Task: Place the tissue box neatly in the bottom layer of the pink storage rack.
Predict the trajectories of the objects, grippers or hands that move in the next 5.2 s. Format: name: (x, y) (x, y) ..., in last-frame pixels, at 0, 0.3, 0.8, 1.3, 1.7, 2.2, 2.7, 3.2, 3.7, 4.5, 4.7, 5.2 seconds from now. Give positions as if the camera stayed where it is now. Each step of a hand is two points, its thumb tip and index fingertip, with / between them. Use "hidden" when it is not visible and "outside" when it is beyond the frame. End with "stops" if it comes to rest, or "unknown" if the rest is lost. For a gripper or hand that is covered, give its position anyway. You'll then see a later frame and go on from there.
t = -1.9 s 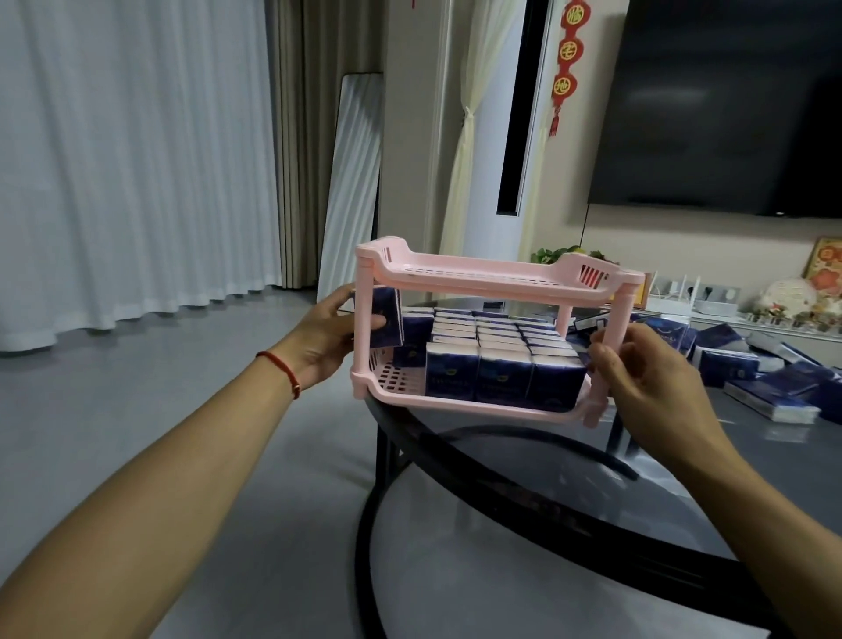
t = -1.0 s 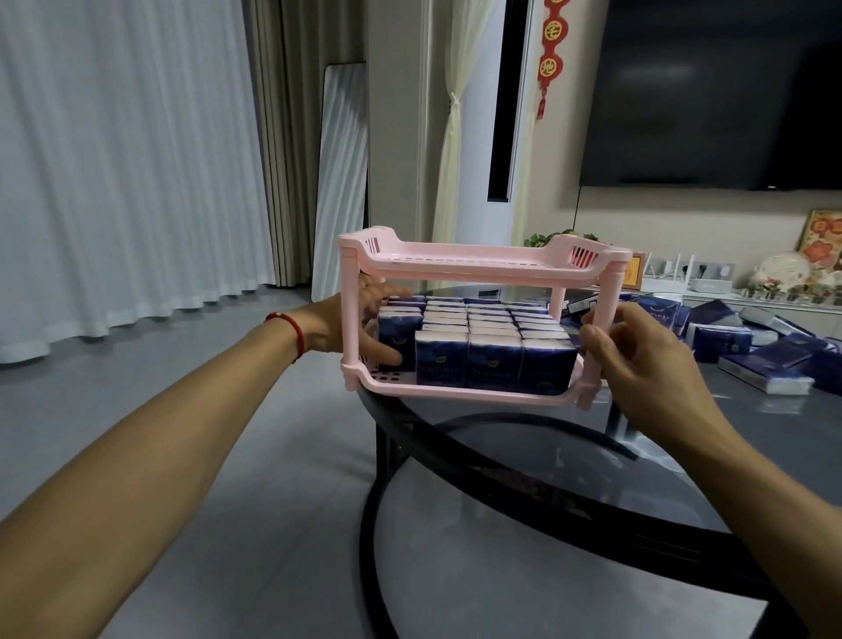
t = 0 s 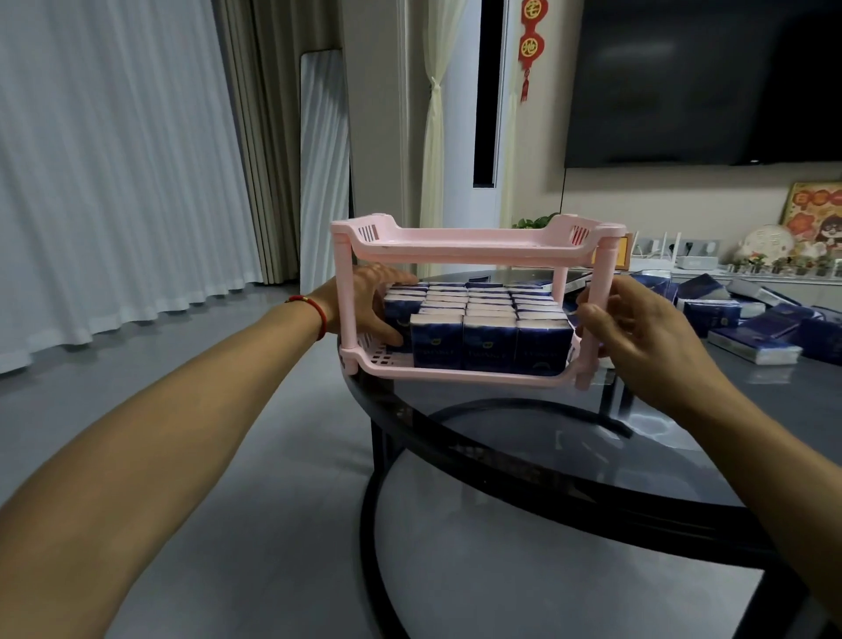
blue tissue pack: hidden hidden hidden (637, 329) (688, 389) (561, 378) (573, 393) (576, 358) (422, 316) (415, 333) (441, 303) (396, 291)
blue tissue pack: hidden hidden hidden (617, 352) (617, 352) (605, 362) (656, 412) (578, 408) (426, 365) (405, 380) (425, 352) (385, 328)
left hand: (402, 337)/(416, 281) (395, 346)/(416, 283) (300, 300)/(312, 272) (566, 421)/(590, 410) (602, 420)/(606, 382) (561, 372)/(571, 341) (576, 395)/(584, 362) (590, 421)/(578, 339) (434, 365)/(420, 305) (382, 382)/(359, 299) (388, 357)/(339, 288) (396, 368)/(350, 306)
right hand: (580, 307)/(579, 302) (580, 310)/(583, 300) (618, 310)/(591, 311) (651, 341)/(646, 328) (669, 381)/(680, 381) (599, 370)/(583, 349) (682, 364)/(680, 399) (585, 393)/(586, 347) (605, 317)/(624, 306) (402, 381)/(407, 328) (431, 351)/(431, 303) (387, 329)/(388, 282)

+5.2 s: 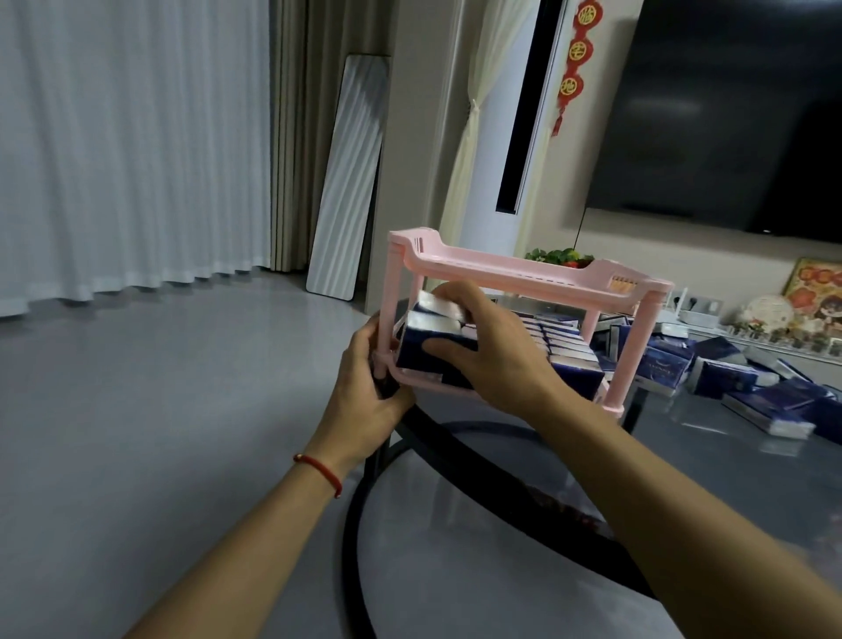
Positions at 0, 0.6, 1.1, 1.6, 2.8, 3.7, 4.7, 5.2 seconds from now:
blue tissue pack: hidden hidden hidden hidden (787, 416) (730, 427) (438, 353) (441, 356)
left hand: (425, 382)/(389, 314) (416, 383)/(384, 317) (417, 383)/(387, 318) (415, 386)/(386, 319) (427, 355)/(394, 325) (404, 364)/(375, 338) (414, 356)/(431, 322) (413, 366)/(442, 309)
right hand: (427, 344)/(434, 298) (427, 343)/(437, 306) (434, 358)/(446, 325) (421, 354)/(426, 311) (662, 332)/(603, 361) (716, 419)/(711, 417) (489, 366)/(471, 329) (485, 361)/(483, 313)

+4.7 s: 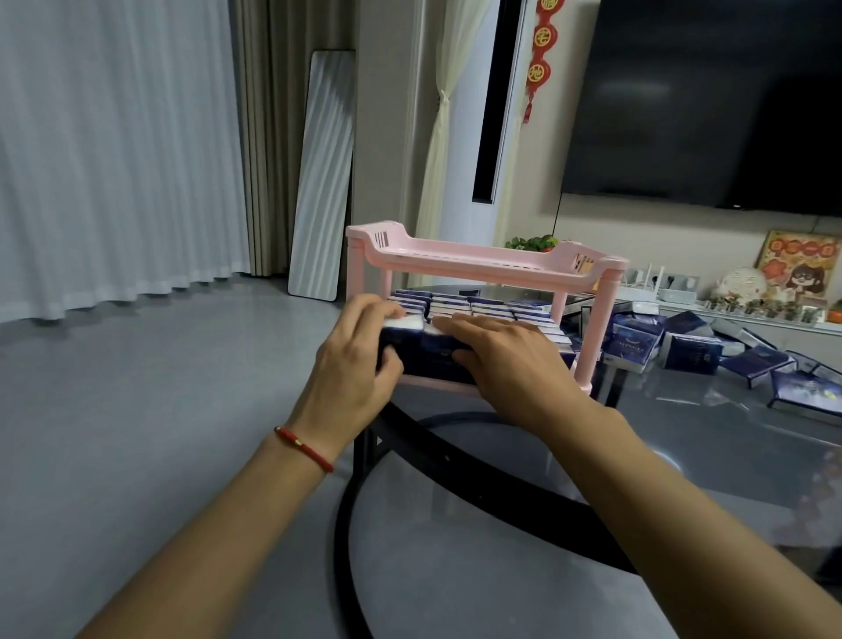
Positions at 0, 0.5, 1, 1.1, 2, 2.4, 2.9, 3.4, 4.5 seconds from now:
left hand: (381, 350)/(395, 314) (381, 360)/(407, 301) (319, 277)/(356, 293) (334, 257)/(372, 278) (365, 240)/(388, 282) (362, 245)/(390, 282) (342, 316)/(354, 310) (388, 362)/(392, 319) (468, 303)/(467, 317)
right hand: (457, 355)/(437, 319) (453, 350)/(448, 303) (650, 294)/(604, 318) (617, 287)/(575, 335) (591, 274)/(552, 316) (596, 265)/(551, 310) (638, 287)/(576, 337) (643, 312)/(617, 322) (486, 326)/(498, 346)

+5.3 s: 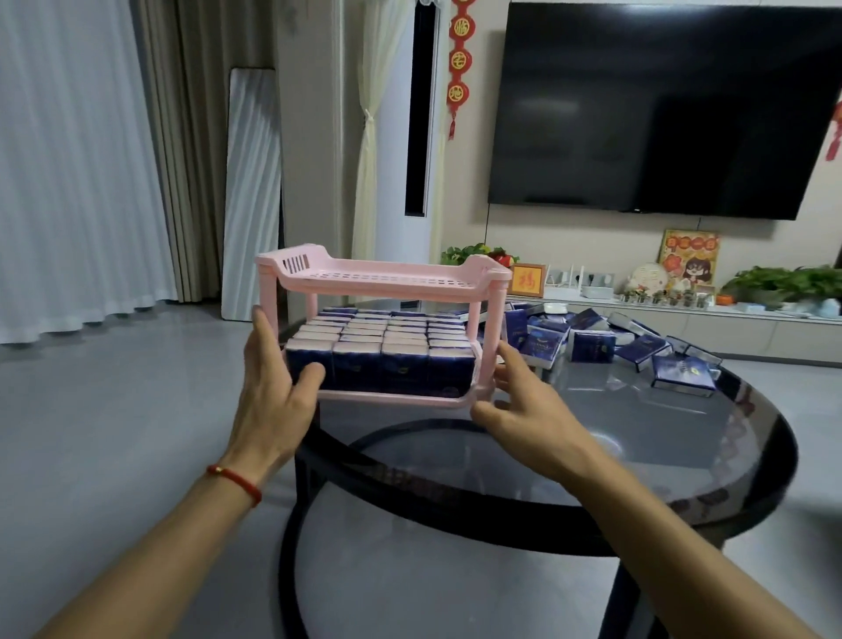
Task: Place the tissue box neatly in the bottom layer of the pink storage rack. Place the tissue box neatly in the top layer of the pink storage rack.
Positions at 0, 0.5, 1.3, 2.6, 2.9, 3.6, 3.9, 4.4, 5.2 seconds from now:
blue tissue pack: (541, 344) (535, 349) (526, 400) (438, 228) (448, 240) (461, 258) (461, 256) (460, 259) (454, 259)
blue tissue pack: (683, 373) (683, 373) (685, 372) (404, 207) (426, 213) hidden hidden hidden hidden
left hand: (320, 357)/(263, 301) (481, 425)/(506, 392) (522, 412)/(532, 383) (433, 216)/(429, 185) (443, 237)/(444, 202) (456, 282)/(464, 234) (459, 280)/(463, 233) (456, 283)/(457, 238) (453, 284)/(444, 227)
right hand: (471, 406)/(475, 351) (525, 356)/(524, 348) (647, 391)/(643, 385) (489, 302)/(501, 278) (474, 322)/(481, 322) (479, 325)/(479, 331) stops

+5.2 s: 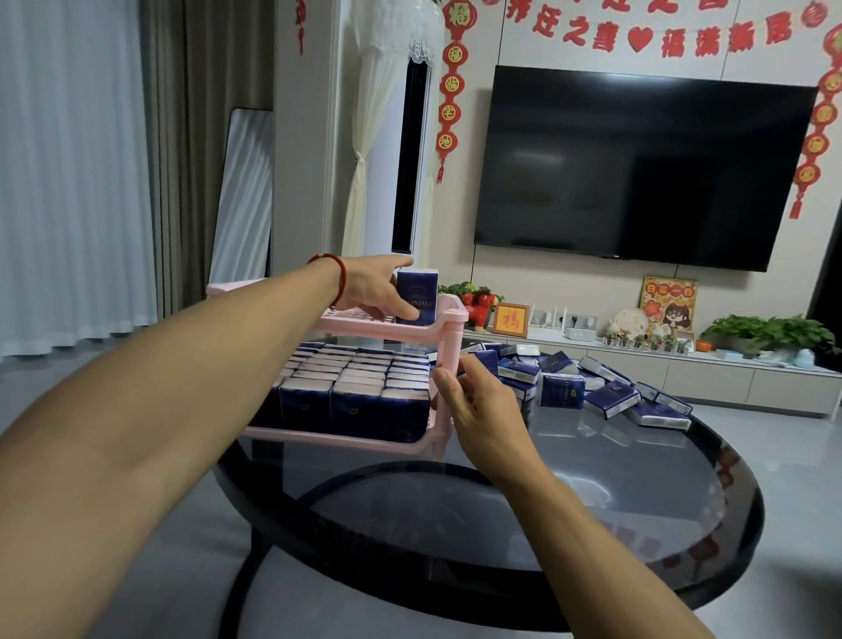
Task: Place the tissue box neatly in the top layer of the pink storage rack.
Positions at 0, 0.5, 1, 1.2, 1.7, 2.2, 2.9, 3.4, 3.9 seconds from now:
blue tissue pack: (562, 391) (562, 391) (550, 389) (540, 396) (486, 450) (474, 442) (477, 436) (392, 277) (415, 295)
blue tissue pack: hidden (465, 396) (465, 396) (465, 396) (469, 394) (547, 456) (477, 398) (368, 256) (422, 269)
left hand: (416, 323)/(412, 265) (417, 245)/(415, 192) (475, 471)/(502, 464) (493, 473)/(501, 453) (488, 470)/(476, 432) (480, 459)/(479, 391) (482, 441)/(475, 396) (390, 271)/(388, 234) (409, 304)/(417, 268)
right hand: (437, 371)/(437, 370) (497, 364)/(480, 379) (559, 398)/(540, 371) (535, 384)/(537, 378) (460, 405)/(462, 394) (539, 463)/(551, 439) (435, 467)/(468, 412) (493, 327)/(479, 325) (466, 248)/(441, 245)

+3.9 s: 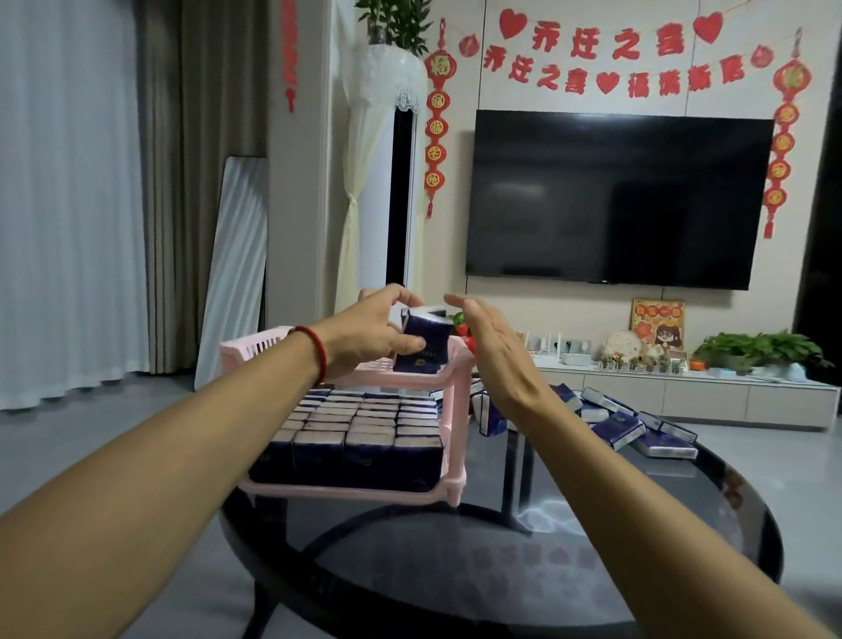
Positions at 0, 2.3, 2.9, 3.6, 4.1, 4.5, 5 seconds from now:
blue tissue pack: hidden hidden hidden (551, 485) (562, 493) (528, 514) (539, 505)
blue tissue pack: hidden hidden hidden (576, 459) (606, 488) (574, 525) (546, 475)
left hand: (416, 350)/(422, 314) (365, 322)/(371, 308) (416, 390)/(430, 367) (540, 560)/(561, 531) (569, 544)/(561, 496) (538, 538)/(534, 519) (535, 539)/(527, 459)
right hand: (471, 297)/(445, 293) (455, 399)/(448, 384) (452, 430)/(440, 410) (558, 467)/(545, 440) (595, 441)/(564, 447) (542, 506)/(527, 459) (510, 558)/(521, 435)

